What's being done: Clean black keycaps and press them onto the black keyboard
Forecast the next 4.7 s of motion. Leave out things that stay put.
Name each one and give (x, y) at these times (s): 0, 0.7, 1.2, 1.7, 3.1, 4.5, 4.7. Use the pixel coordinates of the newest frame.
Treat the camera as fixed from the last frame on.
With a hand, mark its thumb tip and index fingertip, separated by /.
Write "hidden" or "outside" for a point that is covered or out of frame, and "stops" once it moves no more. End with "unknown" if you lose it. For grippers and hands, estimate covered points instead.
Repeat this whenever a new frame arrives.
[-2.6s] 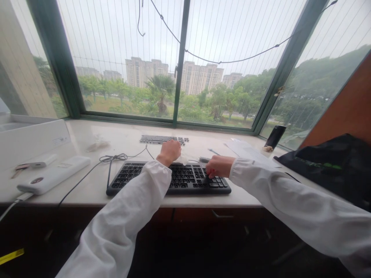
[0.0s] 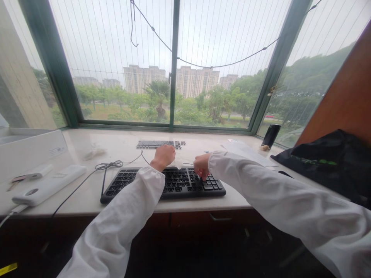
right hand: (206, 181)/(203, 178) (210, 179)/(206, 182) (213, 184)/(204, 179) (204, 179)/(201, 177) (205, 178)/(201, 179) (202, 179)/(200, 176) (202, 180)/(201, 176)

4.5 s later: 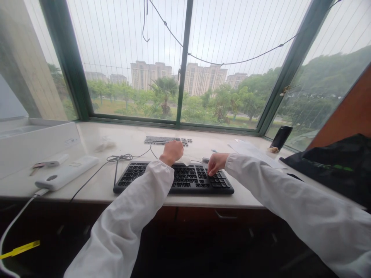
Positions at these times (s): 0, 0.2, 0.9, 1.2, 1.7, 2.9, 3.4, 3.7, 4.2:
right hand: (209, 177)/(207, 174) (209, 177)/(208, 173) (209, 176)/(209, 174) (209, 176)/(209, 174) (208, 178)/(211, 175) (207, 151)/(208, 152) (193, 141)/(193, 140) (191, 142)/(192, 141) (184, 147)/(183, 145)

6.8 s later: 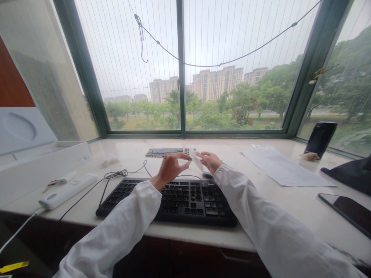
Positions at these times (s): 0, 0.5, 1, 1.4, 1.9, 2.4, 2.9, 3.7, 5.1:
black keycap: (190, 160) (188, 160) (188, 160) (190, 165) (192, 170) (205, 187) (205, 191) stops
left hand: (190, 162)/(190, 159) (189, 161)/(190, 158) (189, 162)/(189, 160) (191, 168)/(192, 164) (196, 172)/(198, 171) (197, 177)/(200, 179) (195, 179)/(198, 182) stops
right hand: (194, 155)/(199, 155) (191, 158)/(186, 158) (194, 156)/(195, 159) (197, 160)/(197, 157) (195, 171)/(197, 168) (207, 188)/(212, 188) (208, 191)/(213, 190) (207, 191)/(213, 191) (206, 193)/(217, 192)

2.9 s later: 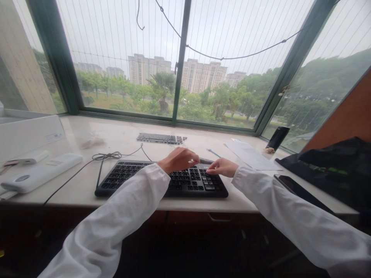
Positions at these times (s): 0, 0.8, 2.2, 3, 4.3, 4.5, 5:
left hand: (196, 162)/(198, 165) (196, 162)/(197, 165) (195, 161)/(196, 164) (192, 158)/(193, 160) (174, 151)/(174, 152) stops
right hand: (206, 172)/(207, 172) (205, 172)/(207, 173) (204, 174)/(211, 173) (204, 172)/(207, 174) (191, 138)/(192, 139) (186, 139)/(186, 138) (185, 139)/(185, 139)

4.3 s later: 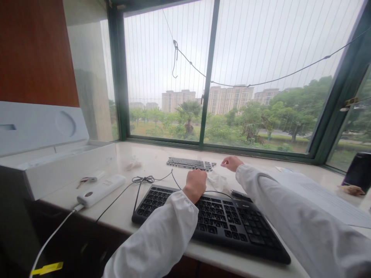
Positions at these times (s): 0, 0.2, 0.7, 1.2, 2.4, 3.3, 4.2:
black keycap: (215, 164) (215, 164) (213, 165) (209, 169) (221, 174) (227, 174) (225, 178)
white cleaning wipe: (217, 181) (217, 181) (217, 181) (217, 181) (223, 179) (226, 176) (225, 176)
left hand: (204, 180)/(203, 181) (204, 179)/(202, 180) (204, 178)/(203, 181) (211, 173)/(210, 169) (222, 178)/(221, 169) (223, 177)/(225, 168) (223, 179)/(223, 175)
right hand: (221, 165)/(222, 165) (215, 165)/(215, 164) (214, 165)/(214, 165) (211, 172)/(210, 170) (223, 176)/(225, 178) (223, 173)/(220, 174) (226, 173)/(222, 173)

